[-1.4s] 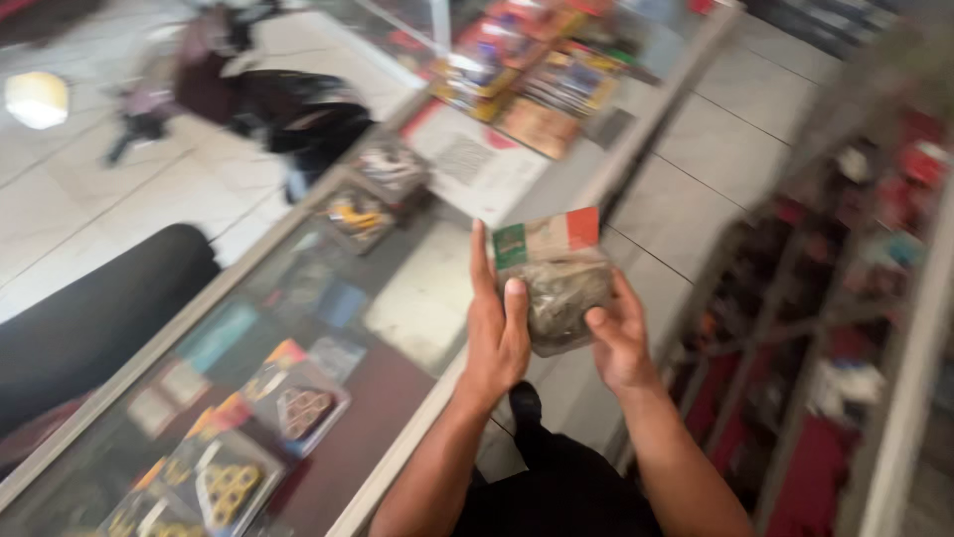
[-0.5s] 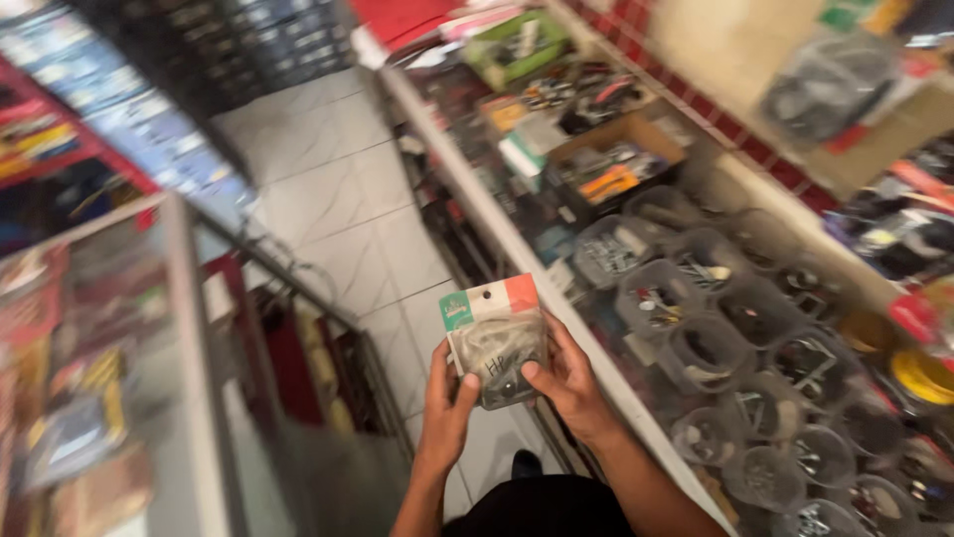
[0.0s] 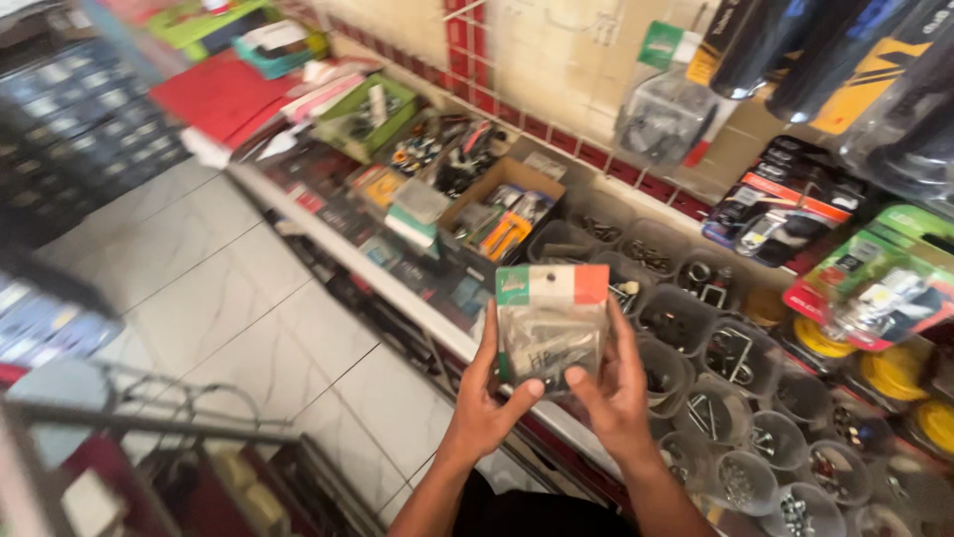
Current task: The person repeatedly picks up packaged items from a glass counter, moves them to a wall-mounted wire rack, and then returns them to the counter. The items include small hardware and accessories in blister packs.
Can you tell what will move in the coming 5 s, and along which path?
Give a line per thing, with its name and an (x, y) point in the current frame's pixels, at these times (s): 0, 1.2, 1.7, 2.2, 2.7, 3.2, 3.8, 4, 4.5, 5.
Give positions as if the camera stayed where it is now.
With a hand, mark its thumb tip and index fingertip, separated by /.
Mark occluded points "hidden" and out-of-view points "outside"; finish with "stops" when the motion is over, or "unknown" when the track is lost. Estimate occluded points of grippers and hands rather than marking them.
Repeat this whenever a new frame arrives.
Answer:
clear parts bag with green, white and red header: (552, 328) (659, 135) (659, 133) (682, 122) stops
left hand: (540, 379)/(492, 299) (571, 126)/(549, 42) (566, 128)/(548, 56) (480, 214)/(473, 185) (400, 531)/(394, 527) outside outside outside unknown
right hand: (570, 369)/(606, 296) (586, 122)/(660, 75) (584, 119)/(655, 77) (558, 231)/(603, 194) (433, 447)/(426, 425) outside outside outside unknown

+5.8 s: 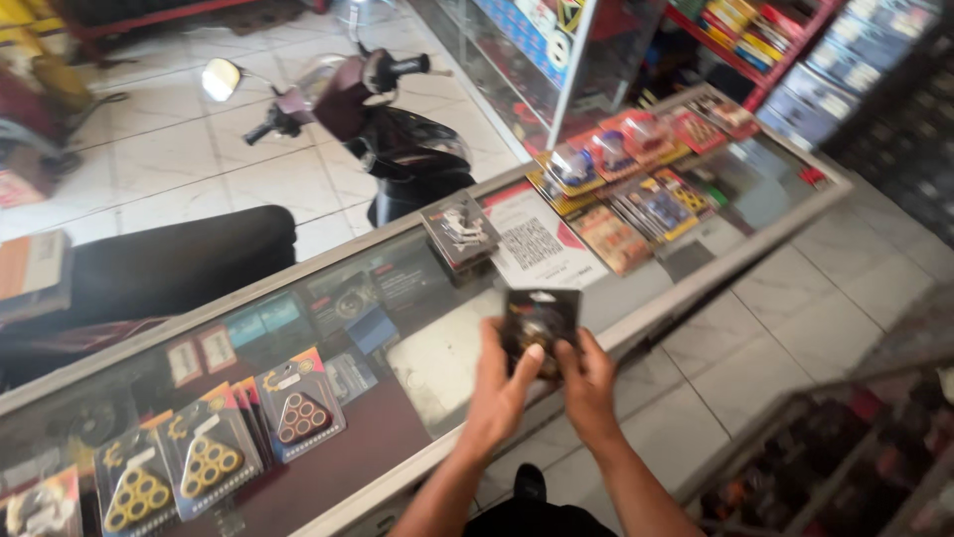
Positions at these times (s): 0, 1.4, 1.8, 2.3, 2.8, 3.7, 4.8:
black blister pack with gold hook: (540, 331) outside outside hidden hidden hidden hidden
left hand: (531, 347)/(519, 330) outside outside unknown
right hand: (558, 340)/(550, 335) outside outside unknown

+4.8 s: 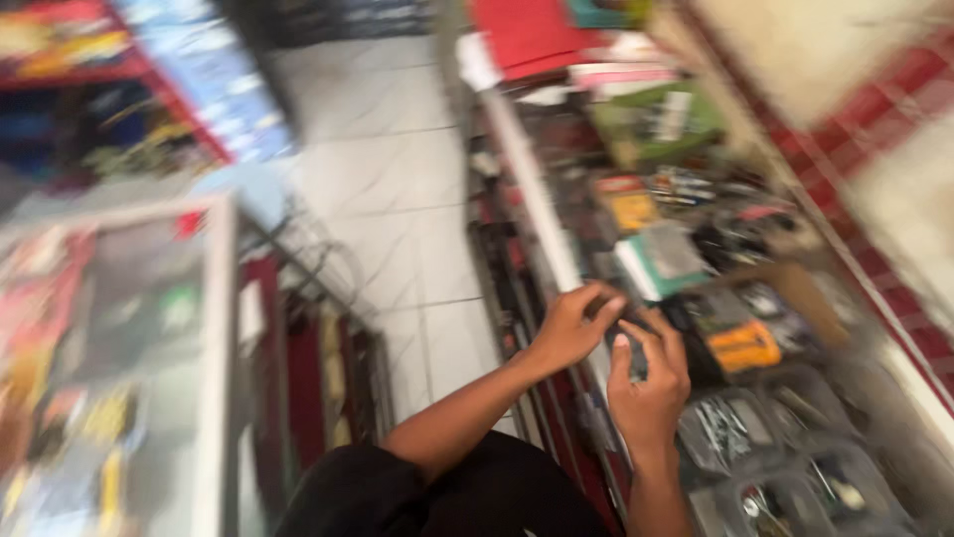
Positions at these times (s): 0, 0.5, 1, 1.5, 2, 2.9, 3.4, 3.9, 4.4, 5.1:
black blister pack with silver hook: hidden outside outside outside outside outside outside outside (529, 464) (754, 316)
left hand: (620, 304)/(622, 297) (393, 505)/(395, 500) outside outside outside outside outside outside (498, 506)/(523, 485) (736, 293)/(755, 301)
right hand: (623, 340)/(629, 321) (468, 458)/(466, 430) outside outside outside outside outside outside (568, 510)/(558, 514) (781, 343)/(764, 341)

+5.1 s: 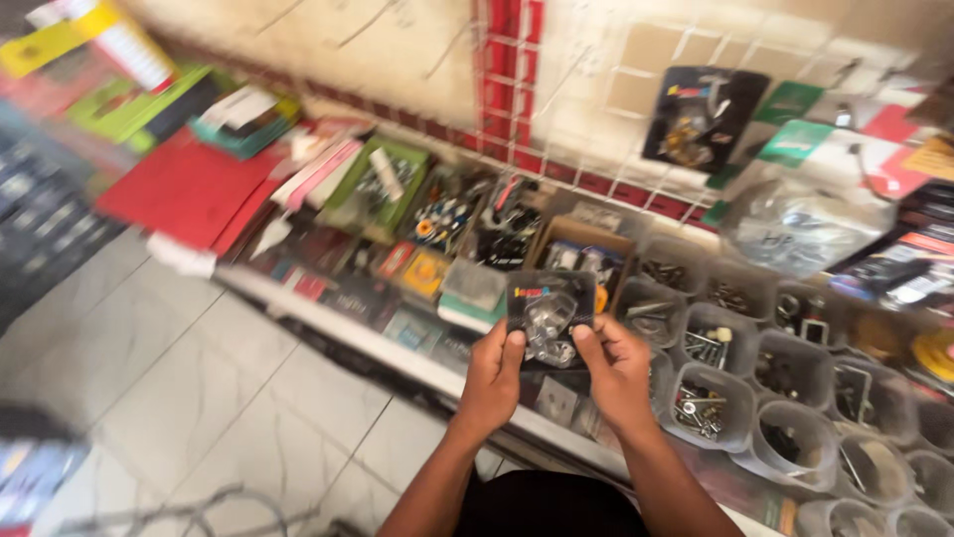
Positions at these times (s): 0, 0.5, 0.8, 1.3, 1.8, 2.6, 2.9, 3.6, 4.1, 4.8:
black blister pack with silver hook: (549, 319) (529, 175) (522, 142) (563, 82) (575, 63) (554, 86) stops
left hand: (519, 331)/(538, 316) (472, 168)/(499, 153) (449, 122)/(479, 118) (492, 75)/(491, 68) (499, 59)/(481, 62) (310, 361)/(309, 369) outside outside outside unknown
right hand: (579, 328)/(569, 333) (540, 179)/(531, 183) (518, 140)/(511, 145) (546, 85)/(547, 108) (553, 71)/(566, 104) (350, 370)/(347, 364) (353, 467)/(354, 447) outside outside outside

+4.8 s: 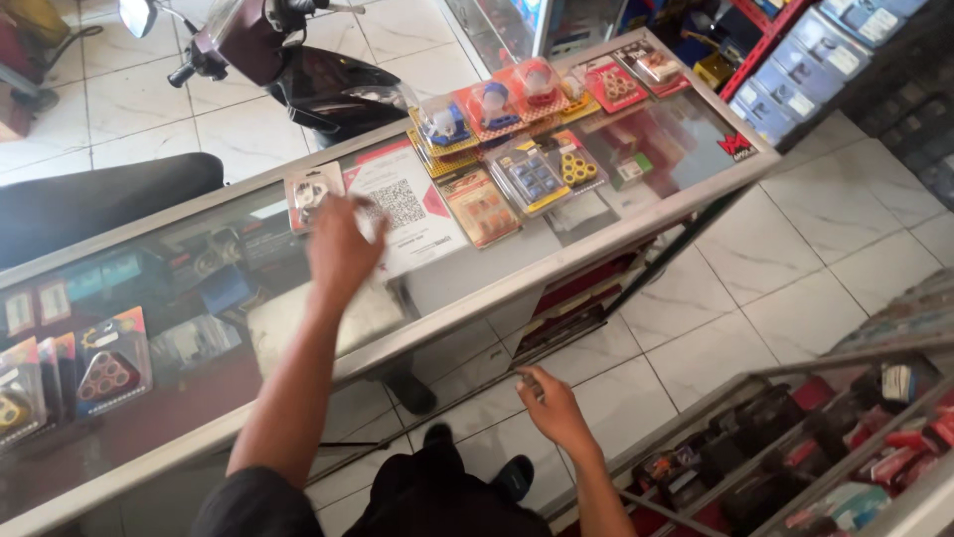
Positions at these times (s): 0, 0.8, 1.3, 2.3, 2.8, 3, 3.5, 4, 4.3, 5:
white CR7 blister pack: (315, 197) (313, 196) (339, 231) (674, 408) outside outside outside outside outside hidden
left hand: (384, 223)/(365, 210) (336, 201)/(310, 178) (331, 187)/(329, 189) (631, 392)/(631, 398) outside outside outside outside outside outside
right hand: (518, 385)/(517, 371) (347, 251)/(372, 217) (366, 243)/(372, 243) (691, 441)/(676, 427) outside outside outside outside unknown

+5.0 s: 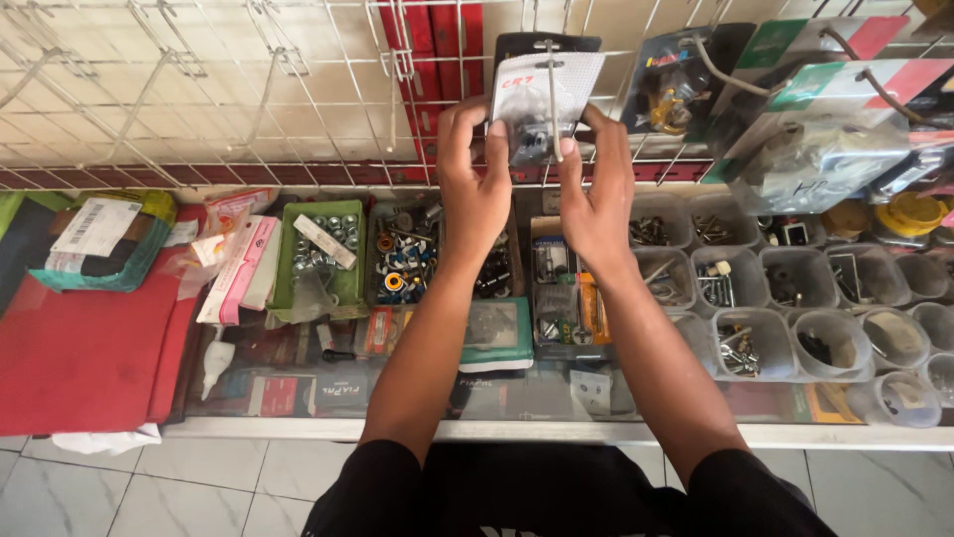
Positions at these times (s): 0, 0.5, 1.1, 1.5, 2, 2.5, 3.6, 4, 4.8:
left hand: (496, 128)/(492, 114) (498, 142)/(479, 118) (532, 179)/(537, 147) (524, 188)/(545, 152) (477, 297)/(477, 272) outside outside unknown
right hand: (568, 147)/(584, 111) (607, 159)/(620, 116) (659, 140)/(644, 84) (656, 150)/(640, 96) (620, 211)/(614, 162) outside/(514, 529) outside outside unknown

